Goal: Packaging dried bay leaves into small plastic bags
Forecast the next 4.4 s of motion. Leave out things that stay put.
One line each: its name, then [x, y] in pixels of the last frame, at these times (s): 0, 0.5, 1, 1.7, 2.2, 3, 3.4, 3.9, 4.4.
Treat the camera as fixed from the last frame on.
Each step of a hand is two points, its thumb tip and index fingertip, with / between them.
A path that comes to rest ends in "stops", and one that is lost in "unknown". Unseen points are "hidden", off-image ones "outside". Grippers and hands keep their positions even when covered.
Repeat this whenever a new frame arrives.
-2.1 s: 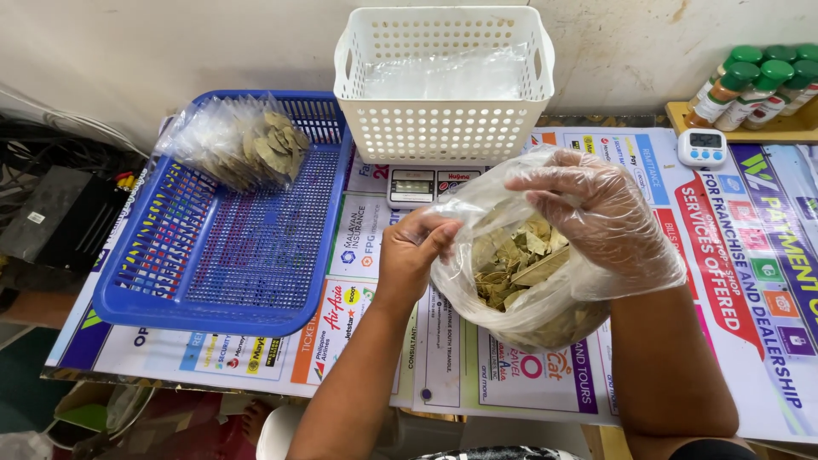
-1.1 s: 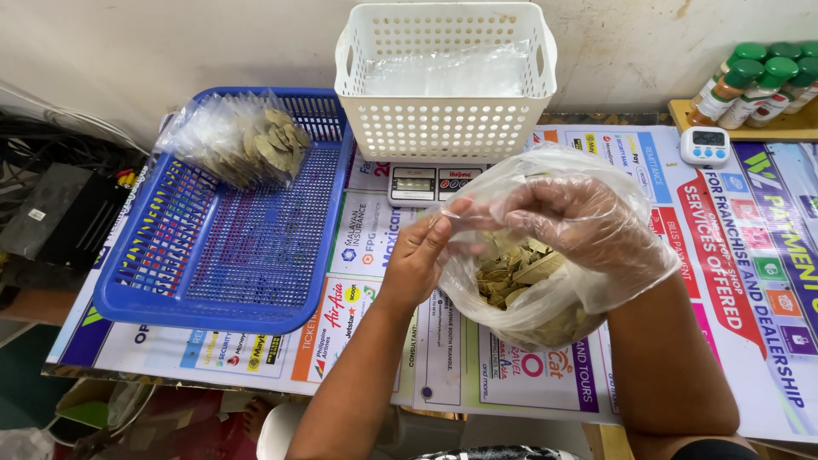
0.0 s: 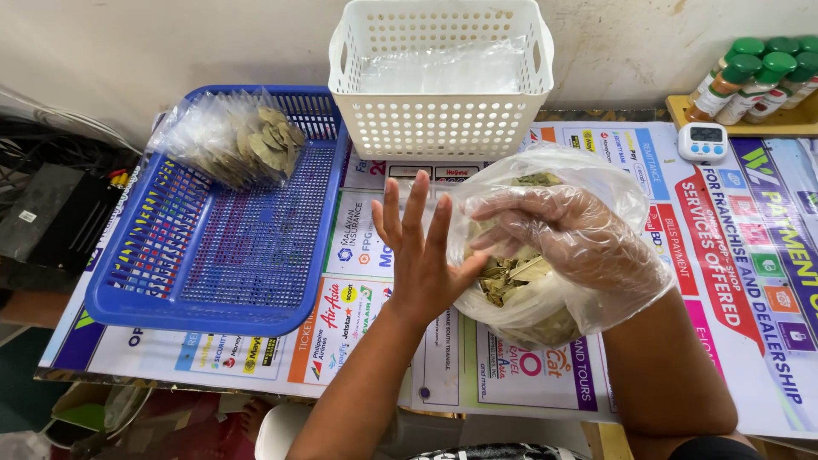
small clear plastic bag: [476, 224] [473, 223] [464, 214] [467, 215] [475, 217] [474, 226] [485, 229] [486, 233] [489, 238]
bunch of dried bay leaves: hidden hidden [531, 212] [556, 181] [557, 180] [471, 232] [476, 235] [477, 238] [480, 241]
left hand: [489, 242]/[449, 196] [497, 254]/[439, 188] [487, 240]/[428, 176] [497, 250]/[436, 177] [502, 256]/[452, 182] [505, 251]/[459, 185] [506, 257]/[458, 196] [458, 232]/[465, 219] [455, 228]/[472, 217]
right hand: [502, 224]/[473, 211] [531, 215]/[507, 212] [524, 229]/[512, 185] [574, 180]/[575, 171] [583, 179]/[586, 160] [543, 180]/[536, 169] [517, 220]/[500, 207] [505, 231]/[495, 220] [506, 239]/[495, 220]

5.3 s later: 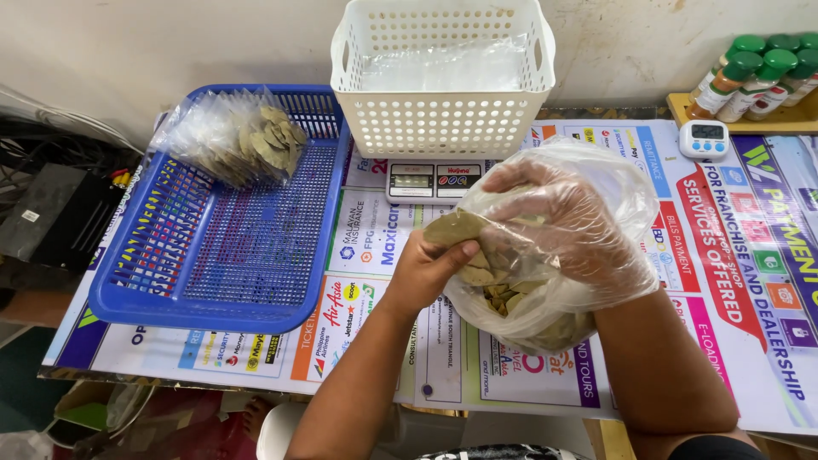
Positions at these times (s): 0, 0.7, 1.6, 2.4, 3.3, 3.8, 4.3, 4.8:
small clear plastic bag: [476, 243] [435, 218] [441, 220] [456, 225] [459, 221] [460, 214] [473, 224] [476, 230]
bunch of dried bay leaves: [467, 243] [432, 221] [434, 224] [447, 228] hidden hidden hidden hidden
bunch of dried bay leaves: hidden hidden [547, 192] [592, 137] [493, 192] [605, 130] [486, 224] hidden
left hand: [475, 248]/[488, 237] [426, 216]/[451, 196] [430, 222]/[455, 202] [449, 234]/[473, 210] [458, 234]/[476, 215] [443, 223]/[455, 194] [449, 233]/[463, 213] [459, 237]/[475, 216]
right hand: [487, 232]/[491, 218] [496, 258]/[486, 215] [558, 192]/[556, 182] [632, 140]/[663, 124] [528, 202]/[538, 195] [630, 141]/[646, 133] [543, 210]/[530, 191] [538, 221]/[525, 199]

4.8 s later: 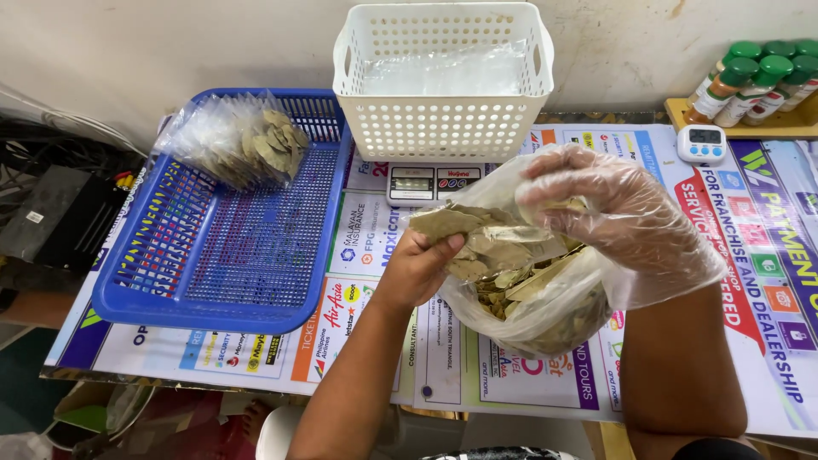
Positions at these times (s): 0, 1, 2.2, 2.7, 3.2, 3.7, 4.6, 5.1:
small clear plastic bag: [476, 233] [457, 222] [250, 143] [263, 148] [262, 150] [287, 139] stops
left hand: [459, 240]/[474, 219] [446, 227]/[459, 201] [257, 133]/[276, 147] [265, 156]/[259, 155] [244, 158]/[236, 154] [427, 34]/[423, 47] [387, 57]/[406, 60] [502, 131]/[486, 131]
right hand: [536, 223]/[524, 202] [511, 209]/[511, 204] [552, 208]/[537, 175] [549, 208]/[533, 176] [566, 202]/[550, 172] [655, 182]/[639, 142] [633, 183]/[627, 152] [554, 231]/[574, 143]

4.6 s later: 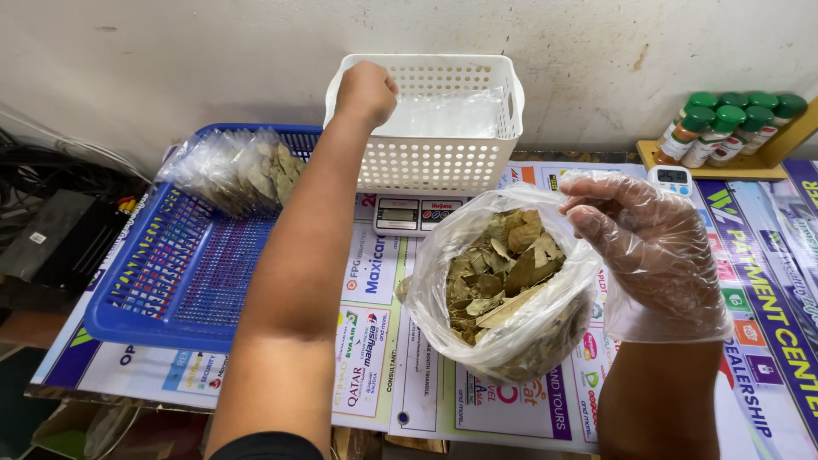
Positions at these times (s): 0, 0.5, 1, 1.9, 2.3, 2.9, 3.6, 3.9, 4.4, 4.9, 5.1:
small clear plastic bag: hidden [478, 215] [463, 226] [478, 232] [473, 258] [477, 271] [470, 231] [481, 238] [436, 231] [430, 238] [433, 238]
left hand: [375, 99]/[393, 101] [456, 168]/[445, 168] [438, 202]/[428, 196] [458, 241]/[448, 240] [469, 242]/[493, 199] [468, 229]/[464, 254] [433, 201]/[419, 159] [489, 280]/[510, 187] [436, 290]/[441, 167] [432, 294]/[435, 176] [434, 297]/[442, 181]
right hand: [574, 215]/[571, 189] [502, 256]/[519, 181] [484, 237]/[486, 215] [501, 244]/[509, 209] [492, 238]/[492, 235] [495, 282]/[490, 280] [520, 219]/[477, 205] [513, 229]/[473, 232] [547, 229]/[539, 214] [483, 266]/[483, 254] [504, 234]/[493, 219]

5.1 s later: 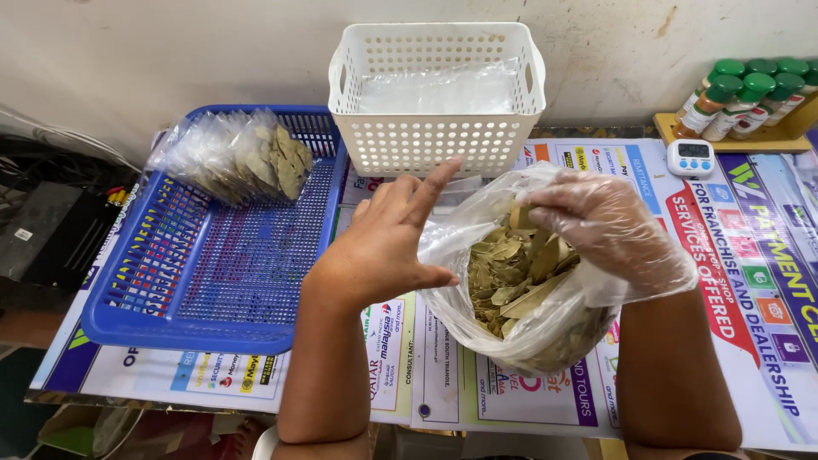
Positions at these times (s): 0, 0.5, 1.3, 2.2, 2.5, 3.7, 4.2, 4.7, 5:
small clear plastic bag: [458, 224] [529, 256] [518, 261] stops
dried bay leaf: [527, 213] [584, 190] [541, 205] [534, 198] [521, 197] [526, 201] [522, 201] [525, 206] [578, 195]
left hand: [455, 285]/[463, 160] [559, 315]/[540, 185] [523, 209]/[515, 200] [523, 211]/[520, 209] [516, 207]/[515, 208] [517, 211]/[515, 204] [518, 209]/[524, 198] [431, 159]/[428, 159] [382, 169]/[392, 165]
right hand: [528, 216]/[516, 200] [585, 182]/[579, 164] [537, 219]/[538, 202] [539, 202]/[553, 202] [516, 198]/[521, 211] [528, 195]/[534, 195] [527, 192]/[535, 195] [529, 214]/[540, 213] [578, 187]/[579, 179]

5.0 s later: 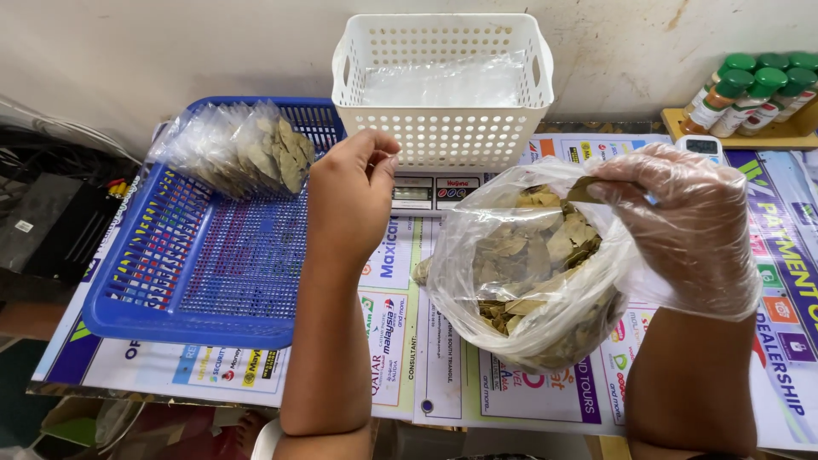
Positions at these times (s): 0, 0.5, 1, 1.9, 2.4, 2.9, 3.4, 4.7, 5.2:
small clear plastic bag: [514, 256] [514, 256] [481, 251] [510, 252] [519, 268] [459, 244] [459, 247] [519, 273] [519, 273]
dried bay leaf: hidden hidden hidden hidden hidden hidden [547, 243] [551, 221] [539, 214]
left hand: [388, 162]/[398, 158] [491, 247]/[480, 173] [475, 274]/[475, 177] [489, 230]/[507, 218] [512, 234]/[502, 248] [446, 194]/[436, 217] [446, 194]/[436, 210] [545, 217]/[543, 208] [530, 198]/[524, 199]
right hand: [588, 182]/[590, 174] [560, 211]/[559, 185] [564, 199]/[565, 171] [512, 257]/[505, 233] [553, 284]/[603, 226] [510, 308]/[518, 308] [538, 227]/[533, 221] [564, 214]/[560, 189] [539, 216]/[545, 202]

